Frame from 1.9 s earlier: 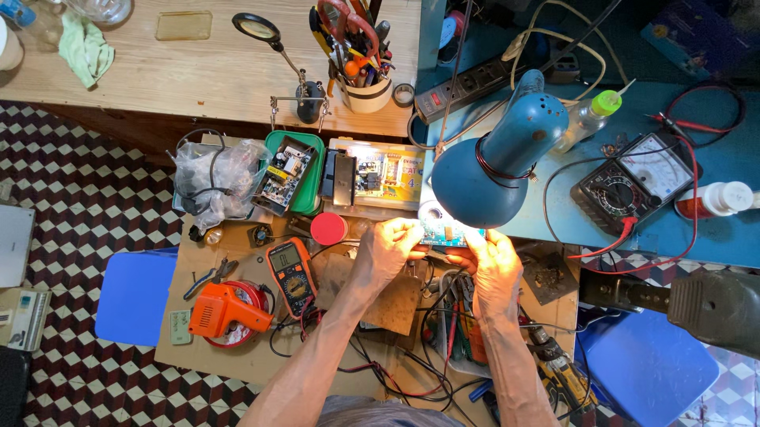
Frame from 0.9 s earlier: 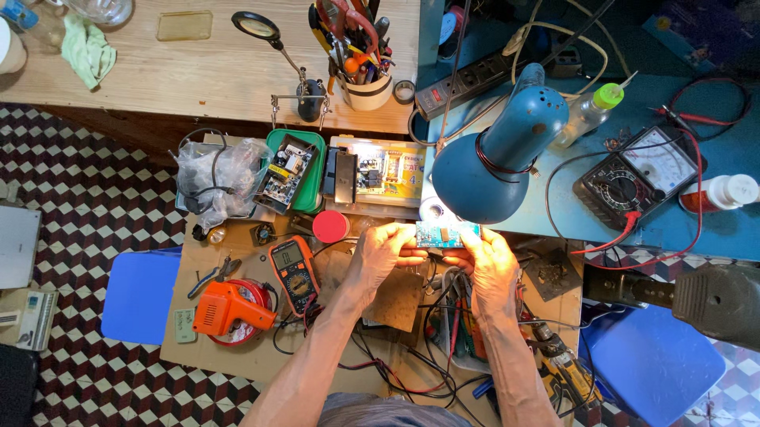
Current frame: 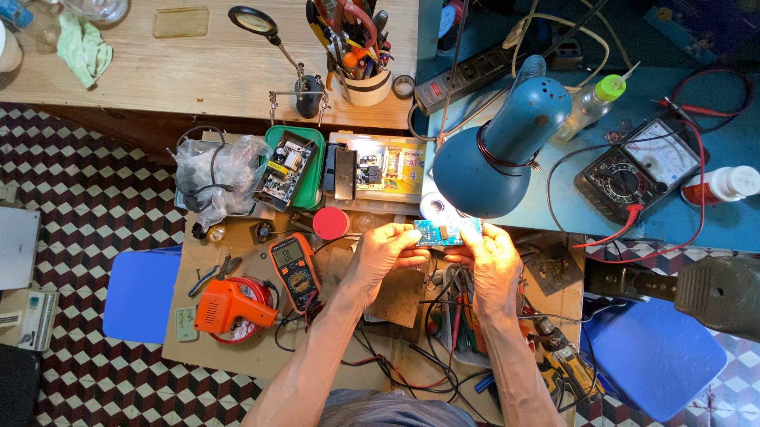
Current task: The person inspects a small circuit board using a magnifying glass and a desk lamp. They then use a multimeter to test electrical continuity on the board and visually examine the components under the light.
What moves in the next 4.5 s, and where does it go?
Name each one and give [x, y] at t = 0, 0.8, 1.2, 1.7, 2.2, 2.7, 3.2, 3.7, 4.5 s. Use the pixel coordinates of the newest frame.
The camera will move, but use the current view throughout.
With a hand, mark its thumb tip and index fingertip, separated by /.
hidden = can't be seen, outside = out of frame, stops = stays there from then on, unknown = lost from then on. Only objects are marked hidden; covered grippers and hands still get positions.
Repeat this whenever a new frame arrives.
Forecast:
small blue circuit board: [446, 231] [456, 228] [463, 224] [466, 224] [470, 223] [465, 225] [467, 226] [468, 226] [454, 225]
left hand: [415, 231]/[420, 232] [428, 224]/[431, 225] [434, 220]/[439, 222] [436, 220]/[439, 222] [437, 220]/[441, 220] [442, 214]/[446, 209] [442, 212]/[445, 207] [435, 209]/[446, 206] [438, 222]/[428, 208]
right hand: [469, 229]/[469, 220] [479, 225]/[478, 215] [487, 220]/[482, 212] [490, 219]/[490, 210] [492, 223]/[496, 212] [487, 234]/[487, 227] [488, 232]/[484, 227] [489, 231]/[485, 228] [480, 237]/[470, 229]

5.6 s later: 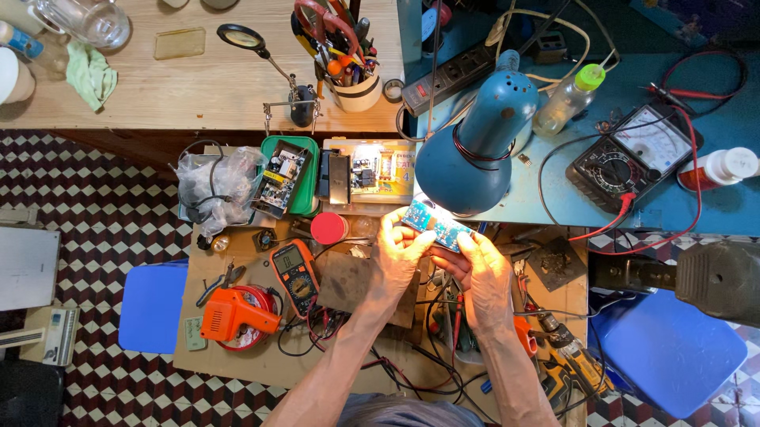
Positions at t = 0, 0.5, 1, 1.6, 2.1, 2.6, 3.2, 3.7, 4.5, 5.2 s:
small blue circuit board: [437, 225] [435, 224] [433, 221] [430, 223] [431, 231] [427, 229] [424, 238] [416, 236] stops
left hand: [430, 235]/[411, 211] [431, 234]/[410, 213] [428, 229]/[409, 211] [420, 227]/[405, 213] [414, 227]/[408, 204] [410, 230]/[415, 213] [403, 234]/[409, 223] [398, 235]/[399, 213] [405, 238]/[408, 223] [403, 240]/[407, 222]
right hand: [466, 238]/[455, 229] [465, 235]/[453, 226] [452, 235]/[444, 219] [454, 241]/[448, 223] [450, 263]/[468, 216] [448, 254]/[464, 218] [439, 264]/[454, 230] [441, 267]/[445, 237] [441, 271]/[441, 240] [440, 272]/[441, 243]

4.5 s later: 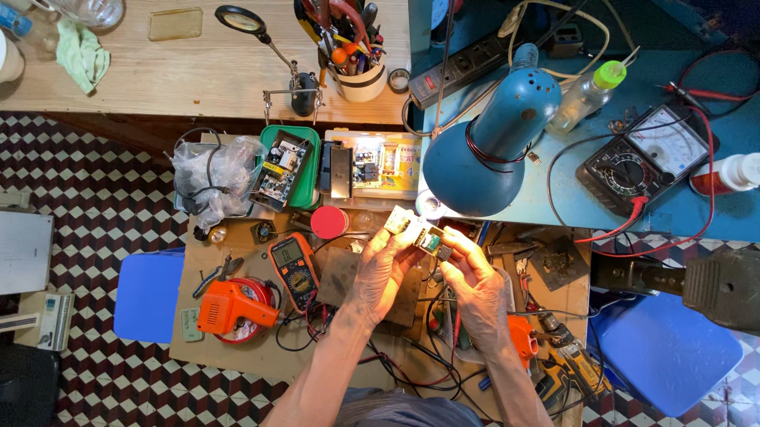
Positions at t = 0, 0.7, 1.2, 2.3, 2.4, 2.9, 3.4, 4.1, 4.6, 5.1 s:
left hand: [408, 234]/[411, 218] [407, 236]/[411, 217] [409, 238]/[411, 222] [392, 244]/[390, 239] [391, 244]/[390, 238] [392, 245]/[395, 237] [395, 246]/[397, 235] [401, 230]/[412, 215] [417, 223]/[424, 206] [395, 215]/[409, 205]
right hand: [444, 268]/[446, 237] [443, 269]/[445, 240] [444, 268]/[444, 238] [438, 269]/[446, 248] [438, 269]/[445, 247] [440, 267]/[444, 247] [440, 266]/[444, 247] [448, 251]/[443, 243] [439, 248]/[437, 244] [447, 244]/[435, 237]

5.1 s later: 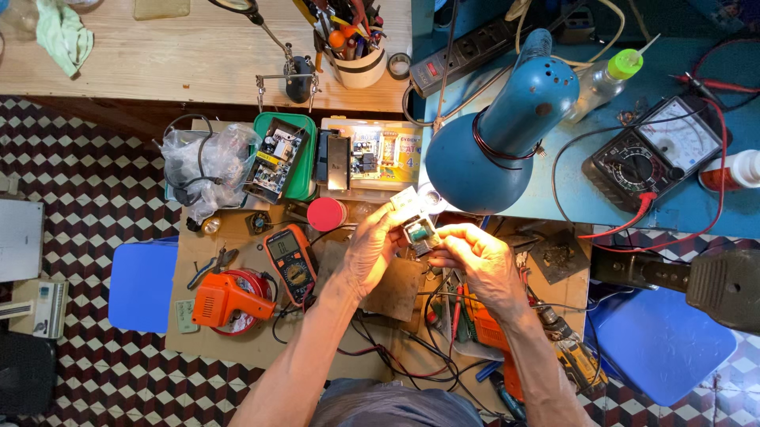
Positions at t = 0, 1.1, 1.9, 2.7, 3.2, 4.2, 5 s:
small blue circuit board: [414, 221] [412, 221] [406, 225] [403, 241] [407, 232] [410, 236] [413, 249]
left hand: [396, 209]/[410, 198] [391, 220]/[401, 202] [394, 230]/[398, 215] [395, 233]/[399, 225] [404, 234]/[407, 201] [406, 237]/[410, 205] [392, 237]/[405, 238]
right hand: [450, 239]/[437, 232] [431, 259]/[431, 242] [442, 251]/[431, 242] [433, 267]/[437, 246] [430, 267]/[438, 246] [432, 268]/[441, 248] [455, 255]/[441, 264]

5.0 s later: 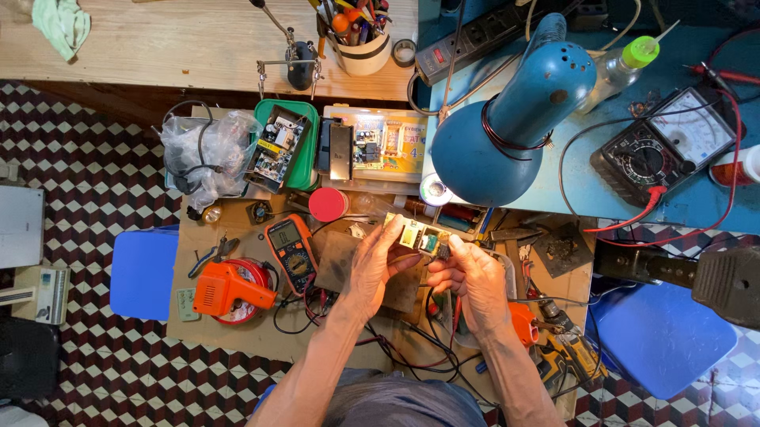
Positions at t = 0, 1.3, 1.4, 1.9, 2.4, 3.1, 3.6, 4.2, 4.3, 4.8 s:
small blue circuit board: [417, 236] [417, 237] [417, 237] [417, 238] [416, 239] [403, 243] [362, 279] [361, 276] [360, 278] [358, 272]
left hand: [395, 223]/[409, 225] [395, 227]/[407, 228] [395, 226]/[407, 228] [393, 227]/[407, 229] [389, 228]/[406, 231] [383, 235]/[400, 234] [362, 282]/[357, 264] [362, 282]/[330, 256] [362, 288]/[336, 259] [359, 282]/[349, 262]
right hand: [459, 242]/[444, 251] [461, 241]/[442, 249] [461, 241]/[442, 249] [459, 241]/[442, 249] [453, 242]/[438, 252] [428, 256]/[429, 254] [393, 308]/[406, 291] [489, 357]/[492, 345] [479, 356]/[482, 345] [464, 361]/[468, 353]

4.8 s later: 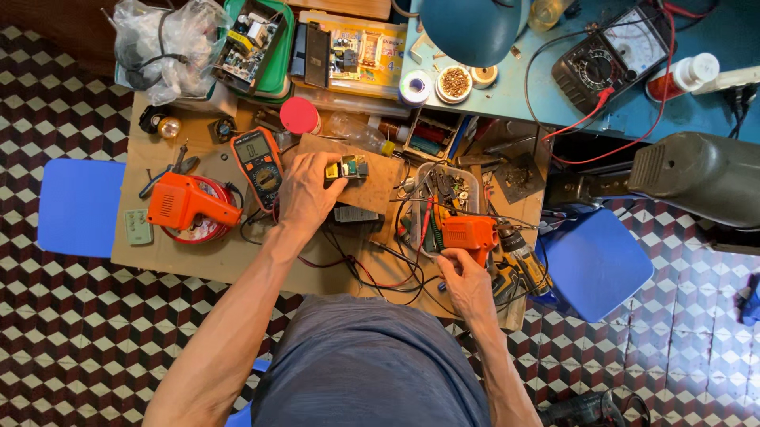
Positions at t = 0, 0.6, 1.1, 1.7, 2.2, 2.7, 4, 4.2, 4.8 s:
small blue circuit board: [342, 170] [363, 165] [376, 172] [376, 163] [398, 128] [424, 94] [382, 108] [365, 115] [333, 127]
orange soldering gun: [469, 234] [469, 234] [469, 234] [469, 234] [469, 234] [469, 234] [469, 234] [469, 234] [483, 228]
left hand: [343, 181]/[334, 158] [361, 183]/[356, 171] [356, 166]/[381, 165] [354, 151]/[382, 154] [377, 121]/[393, 127] [407, 86]/[419, 84] [365, 102]/[371, 96] [347, 104]/[358, 107] [319, 120]/[329, 118]
right hand: [441, 258]/[443, 255] [440, 251]/[435, 260] [452, 262]/[446, 269] [416, 284]/[414, 290] [416, 246]/[413, 252] [442, 182]/[433, 187] [522, 224]/[504, 232] [519, 251]/[508, 253] [479, 254]/[507, 251]

